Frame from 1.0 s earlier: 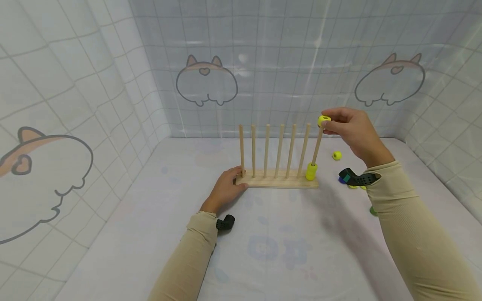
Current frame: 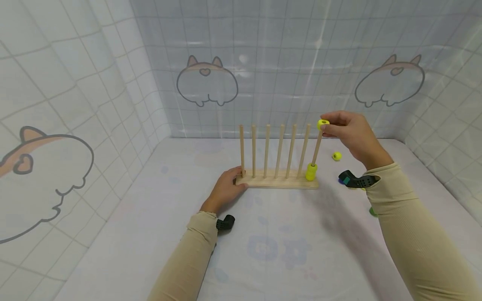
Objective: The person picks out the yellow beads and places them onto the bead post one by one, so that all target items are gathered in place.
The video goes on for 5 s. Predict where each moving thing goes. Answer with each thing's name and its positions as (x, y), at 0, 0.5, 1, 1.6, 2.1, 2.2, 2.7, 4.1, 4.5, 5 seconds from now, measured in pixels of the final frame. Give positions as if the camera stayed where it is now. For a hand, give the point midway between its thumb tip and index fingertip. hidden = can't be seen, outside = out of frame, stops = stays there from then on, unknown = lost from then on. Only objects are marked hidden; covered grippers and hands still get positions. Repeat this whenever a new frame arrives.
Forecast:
yellow bead: (323, 124) (323, 123) (322, 124) (314, 162) stops
right hand: (315, 122) (316, 121) (316, 122) (323, 123) (341, 138) (346, 141) (360, 152) (374, 170) (374, 176) (372, 182)

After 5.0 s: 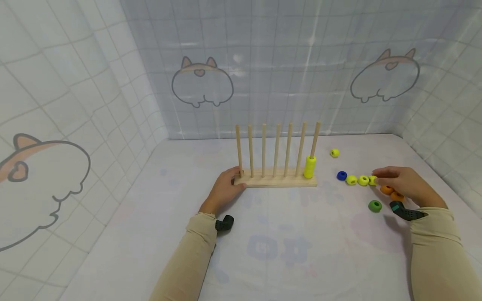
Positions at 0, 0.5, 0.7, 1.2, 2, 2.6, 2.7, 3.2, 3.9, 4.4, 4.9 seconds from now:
yellow bead: (373, 181) (373, 180) (373, 180) (373, 178) (383, 169) (394, 159) (393, 159) (381, 159) (368, 155) (358, 156) (355, 155)
right hand: (370, 177) (368, 180) (368, 180) (369, 178) (379, 166) (391, 155) (390, 155) (378, 155) (359, 154) (350, 154) (347, 154)

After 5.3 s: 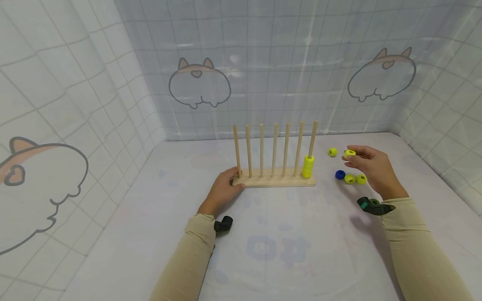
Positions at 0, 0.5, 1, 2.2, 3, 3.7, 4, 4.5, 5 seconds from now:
yellow bead: (349, 154) (347, 154) (343, 155) (333, 157) (324, 150) (329, 129) (327, 124) (323, 119) (321, 117)
right hand: (343, 151) (340, 152) (336, 153) (325, 155) (316, 148) (321, 128) (320, 121) (316, 117) (314, 115)

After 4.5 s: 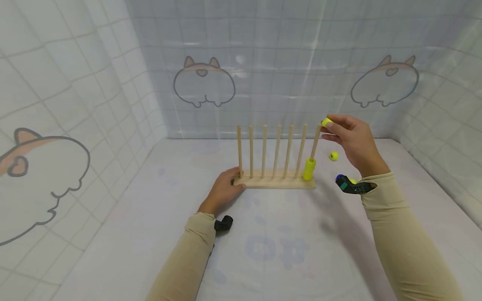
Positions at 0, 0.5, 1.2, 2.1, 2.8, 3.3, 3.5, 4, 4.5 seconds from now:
yellow bead: (327, 123) (324, 120) (320, 122) (318, 124) (318, 126) (317, 126) (317, 132) (312, 157) (312, 157)
right hand: (320, 120) (318, 119) (314, 118) (312, 119) (312, 120) (312, 121) (313, 120) (320, 126) (333, 139)

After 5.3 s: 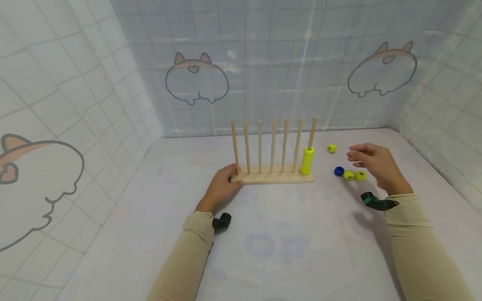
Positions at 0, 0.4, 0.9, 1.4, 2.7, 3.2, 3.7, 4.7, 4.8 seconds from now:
yellow bead: (361, 176) (361, 176) (361, 176) (361, 176) (361, 167) (363, 165) (362, 162) (360, 159) (360, 159)
right hand: (346, 150) (350, 159) (358, 165) (357, 172) (356, 165) (358, 162) (358, 159) (355, 157) (354, 156)

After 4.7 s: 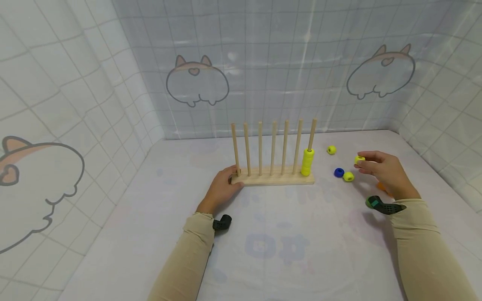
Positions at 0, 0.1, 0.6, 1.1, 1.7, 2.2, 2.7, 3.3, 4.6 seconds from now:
yellow bead: (359, 161) (359, 160) (354, 158) (348, 157) (343, 155) (340, 153) (339, 151) (337, 150) (330, 123)
right hand: (354, 158) (354, 157) (349, 156) (343, 155) (337, 153) (334, 151) (333, 149) (331, 147) (323, 120)

